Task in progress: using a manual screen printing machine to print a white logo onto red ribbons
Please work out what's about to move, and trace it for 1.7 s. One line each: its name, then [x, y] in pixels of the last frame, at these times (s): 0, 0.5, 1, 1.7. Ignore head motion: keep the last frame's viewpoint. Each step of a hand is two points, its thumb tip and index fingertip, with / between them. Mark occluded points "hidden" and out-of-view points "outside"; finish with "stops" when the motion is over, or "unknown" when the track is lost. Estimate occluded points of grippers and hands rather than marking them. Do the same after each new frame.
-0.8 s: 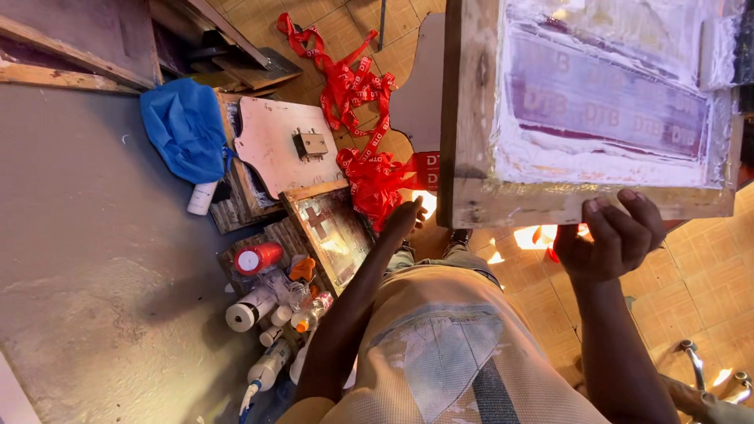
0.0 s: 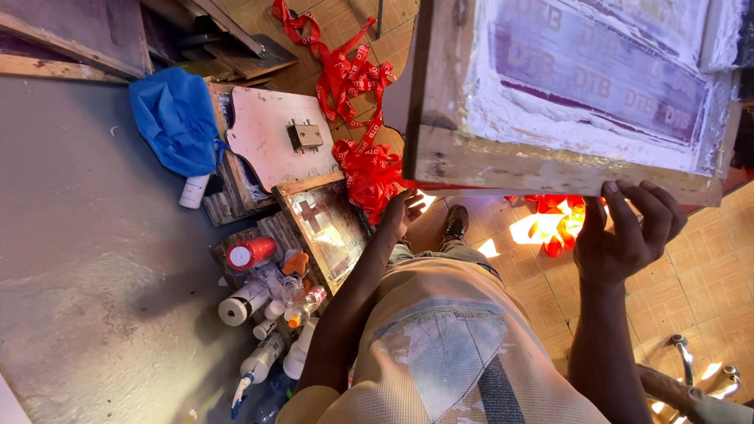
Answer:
wooden screen printing frame: [583, 77] [575, 46] stops
red ribbon with white DTB logos: [485, 180] [519, 182] [524, 182] [557, 188]
left hand: [411, 190]/[417, 191] [415, 191]/[417, 188] [410, 193]/[410, 194] [431, 194]/[431, 189]
right hand: [605, 189]/[607, 192] [629, 193]/[633, 201] [650, 178]/[655, 176] [692, 204]/[695, 197]

